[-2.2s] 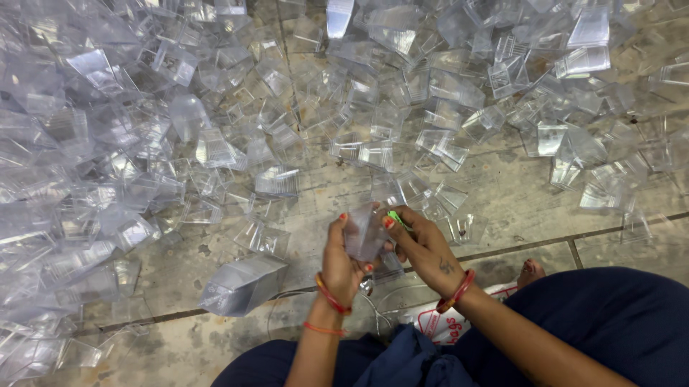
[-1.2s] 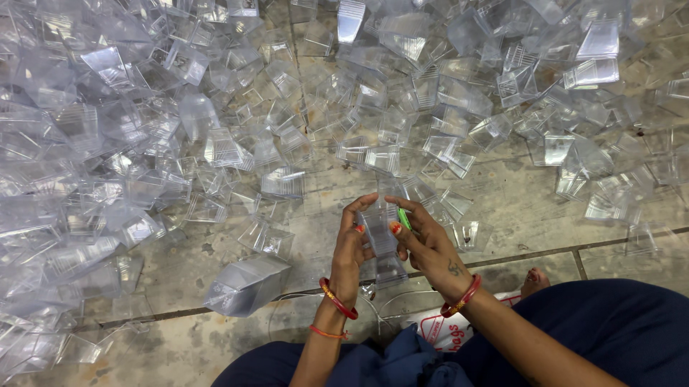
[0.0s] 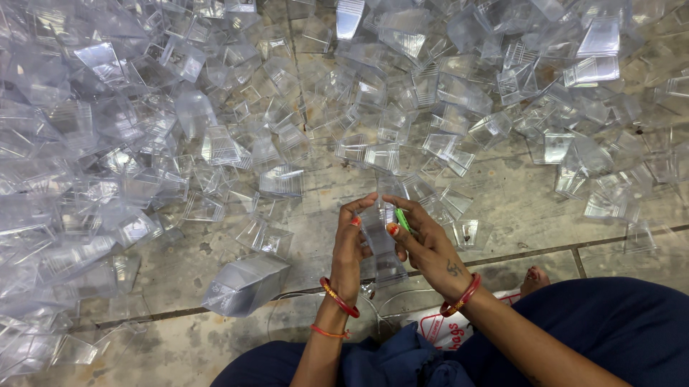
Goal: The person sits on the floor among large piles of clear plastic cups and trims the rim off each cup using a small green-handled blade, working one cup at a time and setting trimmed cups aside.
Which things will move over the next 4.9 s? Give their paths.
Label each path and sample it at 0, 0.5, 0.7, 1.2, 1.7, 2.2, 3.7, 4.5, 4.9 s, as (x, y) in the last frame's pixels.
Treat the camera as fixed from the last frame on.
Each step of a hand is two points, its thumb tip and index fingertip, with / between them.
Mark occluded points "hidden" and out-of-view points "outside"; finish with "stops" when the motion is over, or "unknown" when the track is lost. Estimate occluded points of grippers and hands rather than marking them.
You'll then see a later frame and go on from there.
small green-handled blade: (403, 219) (412, 215) (431, 150) (419, 216) (433, 137) (400, 143) (432, 157) (385, 201) (494, 150)
tall stack of clear plastic cups: (378, 230) (364, 228) (364, 235) (387, 241) (371, 239) (372, 236) (382, 247) (355, 243) (359, 286)
left hand: (353, 219)/(370, 203) (335, 210)/(355, 198) (339, 206)/(364, 199) (392, 222)/(378, 195) (375, 214)/(373, 206) (370, 214)/(374, 210) (370, 218)/(384, 206) (353, 222)/(333, 187) (336, 264)/(353, 244)
right hand: (390, 227)/(386, 198) (395, 219)/(393, 197) (415, 161)/(420, 146) (405, 215)/(400, 208) (419, 148)/(422, 142) (384, 176)/(404, 147) (416, 182)/(422, 152) (365, 209)/(371, 199) (448, 151)/(462, 157)

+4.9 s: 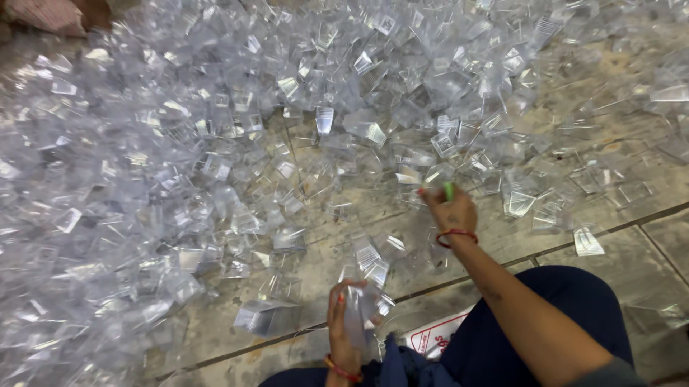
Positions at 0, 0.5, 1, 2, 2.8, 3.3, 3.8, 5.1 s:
small green-handled blade: (448, 190) (418, 195) (439, 239) (410, 237) (395, 273) (390, 288) (388, 287) (356, 244)
tall stack of clear plastic cups: (358, 313) (365, 326) (370, 361) (375, 338) (388, 338) (378, 342) stops
left hand: (337, 295)/(350, 280) (348, 305)/(354, 289) (347, 332)/(352, 309) (374, 320)/(361, 296) (388, 324)/(370, 301) (370, 316)/(362, 303) (370, 316)/(361, 304) (372, 320)/(351, 301)
right hand: (413, 197)/(427, 200) (392, 196)/(391, 192) (413, 241)/(402, 235) (396, 252)/(393, 243) (382, 284)/(386, 289) (382, 304)/(365, 283) (376, 296)/(363, 282) (351, 258)/(351, 250)

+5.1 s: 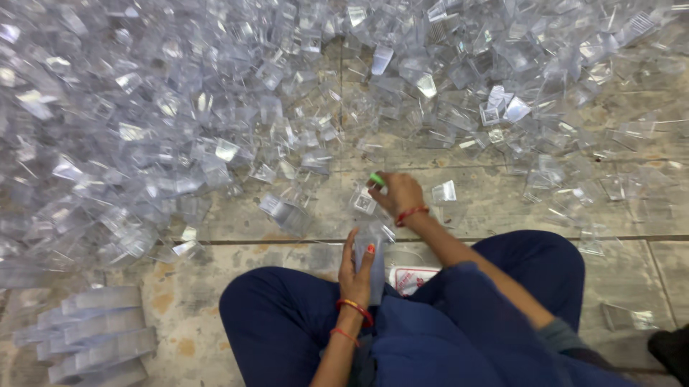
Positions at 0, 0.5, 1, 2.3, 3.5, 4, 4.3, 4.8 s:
small green-handled blade: (377, 180) (397, 215) (401, 202) (436, 188) (380, 181) (393, 171) (382, 221) (381, 210)
tall stack of clear plastic cups: (370, 267) (383, 266) (358, 265) outside (121, 376) stops
short stack of clear plastic cups: hidden hidden hidden hidden (362, 249) (363, 251) (377, 254) (365, 256)
clear plastic cup: (365, 200) (388, 235) hidden hidden hidden hidden hidden hidden
clear plastic cup: hidden hidden hidden hidden hidden (389, 181) (379, 239) hidden
left hand: (372, 249)/(357, 229) (383, 255)/(373, 229) (335, 247)/(365, 234) outside (381, 252)/(356, 224) (383, 251)/(354, 222) (382, 253)/(369, 228) (358, 240)/(363, 225)
right hand: (369, 191)/(371, 184) (388, 230)/(385, 228) (387, 204)/(388, 208) (421, 194)/(422, 189) (374, 207)/(379, 168) (379, 188)/(384, 172) (375, 225)/(371, 223) (383, 225)/(380, 212)

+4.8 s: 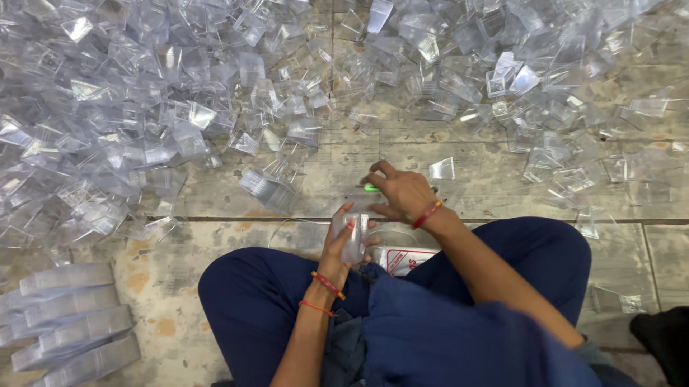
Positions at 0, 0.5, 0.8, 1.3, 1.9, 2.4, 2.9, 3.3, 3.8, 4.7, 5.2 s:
small green-handled blade: (371, 187) (371, 209) (413, 169) (379, 205) (383, 201) (381, 202) (384, 200) (394, 185) (430, 158) (394, 173) (376, 196)
short stack of clear plastic cups: (353, 236) (360, 238) (349, 233) (358, 239) (362, 236) (362, 237) (360, 236) (354, 236) (292, 227) (307, 226) (340, 228)
clear plastic cup: hidden hidden hidden hidden hidden hidden (370, 215) (371, 206) (393, 170) (364, 191) (353, 209)
left hand: (347, 220)/(352, 203) (358, 220)/(353, 201) (326, 213)/(351, 201) (342, 218)/(353, 207) (360, 227)/(358, 209) (357, 231)/(356, 208) (356, 230)/(353, 208) (359, 222)/(356, 212) (318, 222)/(296, 200) (294, 200)/(309, 198) (355, 231)/(342, 206)
right hand: (374, 204)/(370, 189) (362, 206)/(370, 215) (397, 179)/(402, 176) (365, 224)/(365, 223) (372, 219)/(369, 218) (370, 220)/(368, 219) (375, 226)/(371, 216) (377, 207)/(380, 201) (400, 170)/(405, 164) (377, 186)/(368, 181) (365, 215)/(356, 210)

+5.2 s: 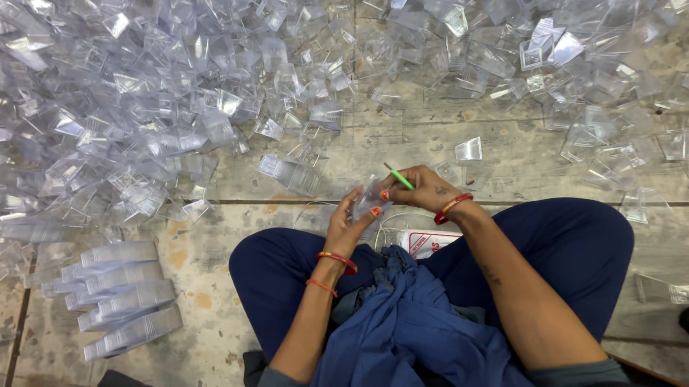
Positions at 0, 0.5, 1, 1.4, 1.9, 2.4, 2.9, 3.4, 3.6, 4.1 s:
small green-handled blade: (399, 177) (396, 186) (398, 185) (400, 178) (403, 175) (452, 141) (403, 172) (406, 164) (437, 148) (423, 154)
short stack of clear plastic cups: (363, 210) (362, 210) (360, 210) (361, 209) (361, 211) (365, 206) (354, 193) (356, 189) (345, 185) (352, 213)
clear plastic cup: (376, 191) (372, 200) (372, 199) (376, 193) (375, 193) (416, 142) (381, 184) (375, 181) (405, 154) (387, 175)
left hand: (378, 213)/(365, 188) (384, 214)/(363, 186) (383, 209)/(362, 190) (381, 210)/(362, 189) (383, 212)/(362, 191) (380, 213)/(362, 187) (356, 209)/(351, 179) (356, 204)/(353, 171) (371, 192)/(357, 161) (357, 196)/(360, 190)
right hand: (387, 197)/(379, 192) (385, 204)/(378, 201) (384, 202)/(380, 202) (387, 195)/(383, 194) (387, 199)/(384, 194) (424, 142)/(426, 138) (399, 174)/(398, 169) (393, 175)/(393, 168) (411, 155)/(413, 149) (403, 165)/(401, 162)

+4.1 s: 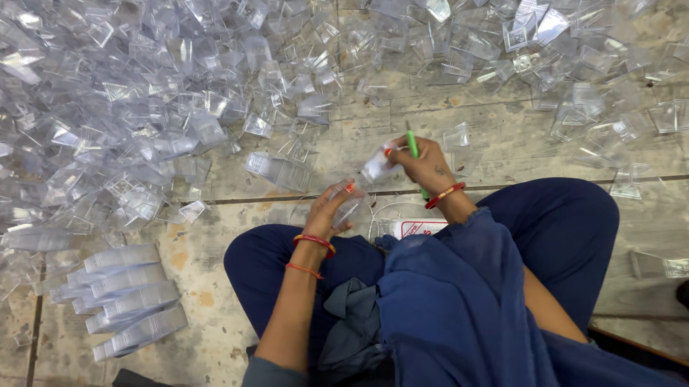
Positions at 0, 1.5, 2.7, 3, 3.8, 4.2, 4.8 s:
small green-handled blade: (411, 143) (393, 164) (389, 170) (387, 170) (387, 171) (379, 181) (446, 168)
short stack of clear plastic cups: (344, 206) (358, 215) (351, 203) (351, 203) (359, 204) stops
clear plastic cup: (377, 166) (374, 190) (367, 188) (367, 188) (369, 190) hidden hidden
left hand: (348, 189)/(352, 182) (347, 199)/(361, 188) (364, 200)/(355, 191) (364, 200)/(353, 191) (366, 195)/(356, 189) (356, 190)/(360, 180) (338, 184)/(363, 180)
right hand: (392, 155)/(390, 152) (378, 181)/(378, 179) (378, 185)/(369, 185) (376, 184)/(367, 184) (378, 187)/(367, 185) (367, 193)/(360, 193) (429, 171)/(423, 158)

